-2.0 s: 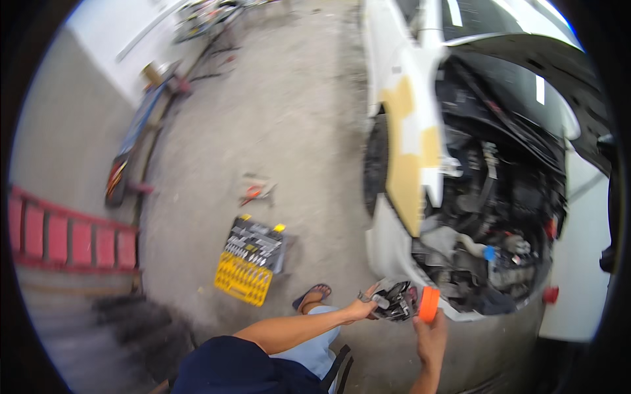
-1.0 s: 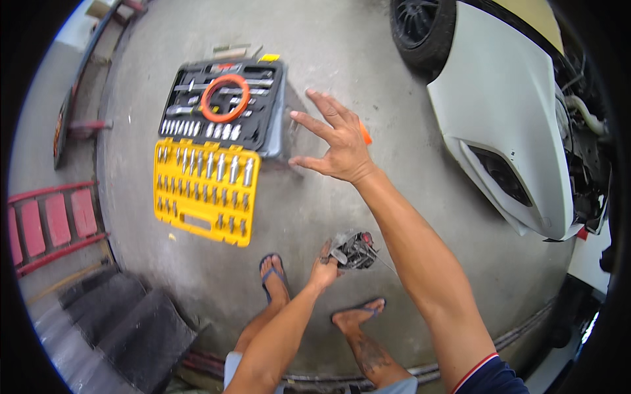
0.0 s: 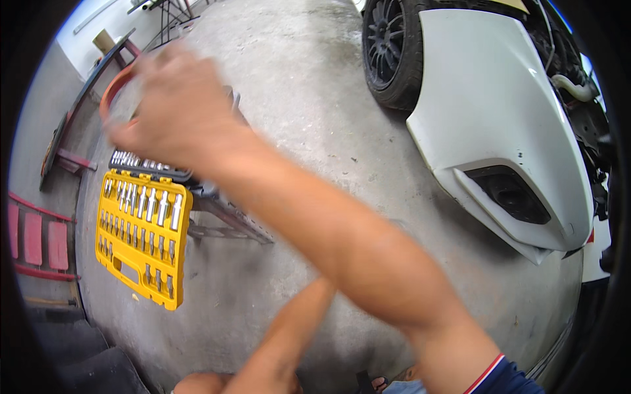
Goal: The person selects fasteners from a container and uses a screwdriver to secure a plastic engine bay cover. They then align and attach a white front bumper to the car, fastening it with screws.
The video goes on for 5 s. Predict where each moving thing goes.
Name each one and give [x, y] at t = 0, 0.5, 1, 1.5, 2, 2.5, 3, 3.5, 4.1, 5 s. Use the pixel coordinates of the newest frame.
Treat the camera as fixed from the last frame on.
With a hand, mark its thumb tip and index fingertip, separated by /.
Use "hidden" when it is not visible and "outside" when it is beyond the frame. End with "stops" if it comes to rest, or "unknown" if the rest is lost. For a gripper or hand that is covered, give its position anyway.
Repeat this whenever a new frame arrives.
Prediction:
orange tape roll: [128, 97] [154, 144] stops
clear plastic container of fasteners: [353, 271] [380, 242] [386, 249] [389, 318] stops
metal forked pry tool: [328, 248] [357, 217] [381, 212] [399, 248] [422, 300] [430, 300] [428, 297] [418, 297] [417, 291] [434, 301]
left hand: [364, 243]/[358, 229] [368, 233]/[363, 197] [374, 228]/[387, 216] [401, 299]/[410, 296] [422, 294]/[429, 293] [437, 296]/[439, 294] [427, 296]/[430, 293] [417, 296]/[424, 296] [414, 288]/[423, 287] [437, 295]/[442, 296]
right hand: [124, 122]/[154, 72] [362, 197]/[369, 173] [412, 258]/[415, 262] [419, 320]/[419, 312] [386, 315]/[384, 307] [384, 313]/[383, 299] [384, 311]/[385, 310] [379, 300]/[381, 293] [368, 301]/[369, 294] [392, 322]/[398, 311]

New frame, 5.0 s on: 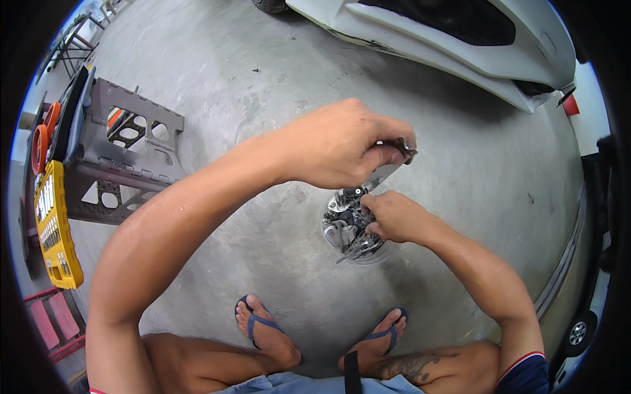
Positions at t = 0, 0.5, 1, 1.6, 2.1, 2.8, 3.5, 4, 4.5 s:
metal forked pry tool: [389, 165] [356, 191] [423, 200] [453, 227] [407, 260] [398, 251] [374, 284] [376, 284] [401, 273]
left hand: [390, 154]/[401, 154] [376, 177]/[388, 173] [360, 202]/[364, 190] [334, 251]/[352, 229] [354, 214]/[371, 190] [321, 245]/[321, 233] [325, 224]/[342, 210] [335, 216]/[332, 201] [346, 229]/[339, 218]
right hand: [367, 230]/[369, 213] [394, 226]/[394, 212] [392, 204]/[394, 201] [405, 230]/[412, 224] [385, 273]/[393, 268] [373, 254]/[372, 246] [362, 312]/[364, 298] [358, 309]/[359, 295] [381, 290]/[391, 278]

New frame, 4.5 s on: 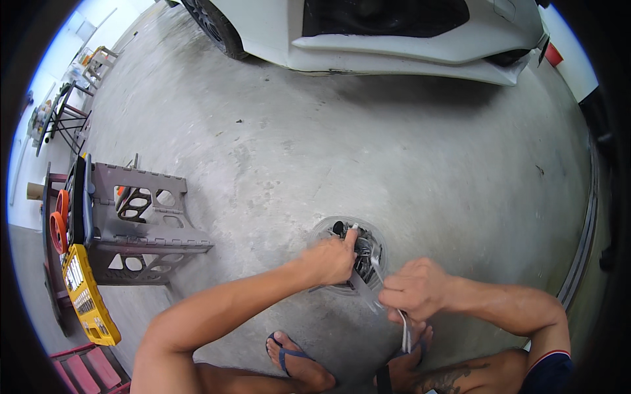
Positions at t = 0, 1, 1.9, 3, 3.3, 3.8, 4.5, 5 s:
metal forked pry tool: [392, 300] [387, 293] [370, 302] [350, 262] stops
small dark fasteners: hidden hidden [355, 233] [398, 163] [484, 19] hidden hidden hidden
left hand: [352, 257]/[345, 247] [354, 247]/[354, 229] [356, 233]/[362, 241] [394, 172]/[390, 162] [488, 14]/[476, 2] unknown
right hand: [388, 313]/[395, 300] [382, 308]/[387, 296] [371, 311]/[375, 301] [403, 158]/[400, 176] [485, 13]/[485, 54] unknown

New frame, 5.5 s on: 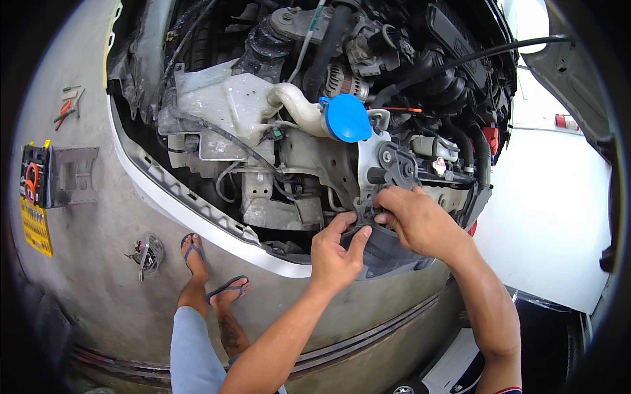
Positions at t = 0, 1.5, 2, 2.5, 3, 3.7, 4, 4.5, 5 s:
small dark fasteners: [376, 211] [369, 209] hidden hidden hidden [389, 357] [408, 320] [459, 219] [461, 220]
black plastic engine bay cover: [419, 251] [413, 246] [421, 244] [417, 238] [413, 241] [393, 232] [381, 212] [427, 226] [441, 227]
white front bumper: [286, 268] [286, 268] [286, 268] [286, 268] [286, 268] [286, 268] [286, 268] [428, 240] [464, 217]
left hand: [368, 227]/[358, 218] [375, 227]/[361, 206] [376, 226]/[365, 205] [374, 222]/[360, 199] [370, 220]/[353, 198] [293, 197]/[268, 182] [246, 172]/[210, 164] [394, 228]/[383, 223] [474, 208]/[486, 184]
right hand: [382, 217]/[382, 206] [380, 217]/[389, 212] [381, 221]/[390, 215] [381, 216]/[383, 206] [364, 205]/[384, 194] [387, 355]/[386, 352] [412, 316]/[407, 314] [463, 223]/[456, 218] [464, 221]/[458, 217]

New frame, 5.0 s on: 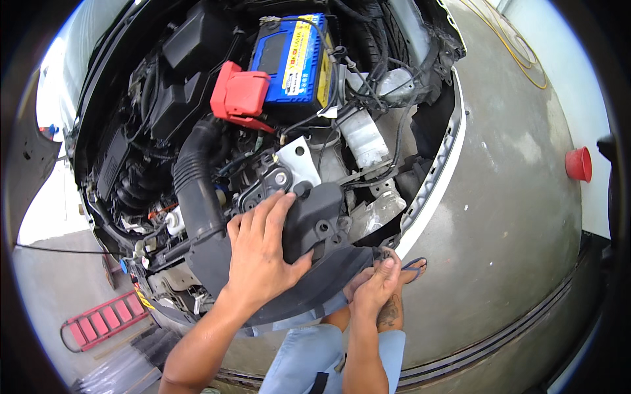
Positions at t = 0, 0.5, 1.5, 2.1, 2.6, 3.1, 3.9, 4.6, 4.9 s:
small dark fasteners: [382, 255] [386, 254] [393, 247] [371, 247] [344, 246] [334, 250] [365, 244] hidden hidden
black plastic engine bay cover: [276, 291] [275, 284] [263, 284] [263, 276] [314, 287] [308, 301] [266, 278] [271, 272] [272, 272]
white front bumper: [406, 241] [420, 245] [430, 227] [412, 233] [413, 195] [421, 182] [411, 238] [406, 222] [400, 223]
left hand: [303, 255]/[288, 192] [301, 260]/[292, 200] [324, 253]/[317, 210] [336, 253]/[333, 212] [459, 87]/[443, 95] [461, 87]/[444, 87] [325, 214]/[333, 200] [360, 218]/[367, 206] [362, 220]/[359, 204]
right hand: [392, 256]/[381, 249] [397, 256]/[385, 249] [399, 249]/[385, 244] [376, 249]/[365, 243] [343, 246]/[341, 240] [332, 251]/[334, 242] [376, 241]/[359, 239] [397, 241]/[380, 238] [398, 240]/[379, 236]

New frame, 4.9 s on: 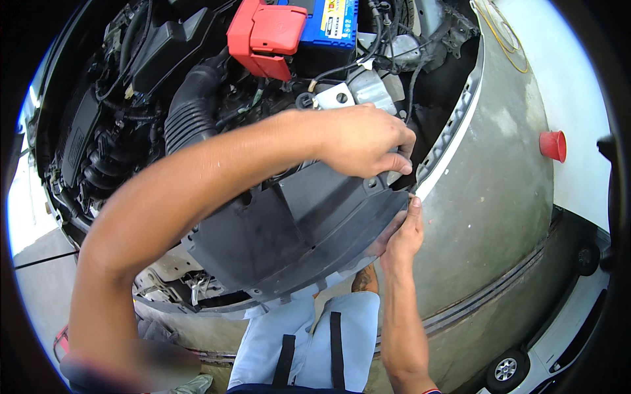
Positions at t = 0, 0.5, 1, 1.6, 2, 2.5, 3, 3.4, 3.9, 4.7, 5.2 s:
black plastic engine bay cover: [291, 241] [289, 242] [297, 246] [317, 246] [329, 250] [324, 251] [324, 246] [330, 244] [320, 243] [336, 245] [319, 242]
white front bumper: [434, 179] [440, 185] [401, 93] stops
left hand: [405, 175]/[396, 159] [383, 167]/[379, 149] [393, 168]/[391, 154] [393, 171]/[391, 160] [394, 167]/[399, 157] [395, 167]/[396, 158] [396, 159]/[397, 154] [395, 159]/[395, 152] [397, 159]/[396, 151] [398, 155]/[403, 148] [404, 170]/[401, 154]
right hand: [420, 197]/[398, 194] [415, 197]/[394, 196] [381, 193]/[391, 185] [414, 197]/[389, 187] [414, 200]/[384, 188] [394, 209]/[377, 192] [408, 202]/[394, 192] [394, 208]/[381, 199] [407, 196]/[386, 183] [392, 201]/[382, 190] [408, 203]/[395, 189]

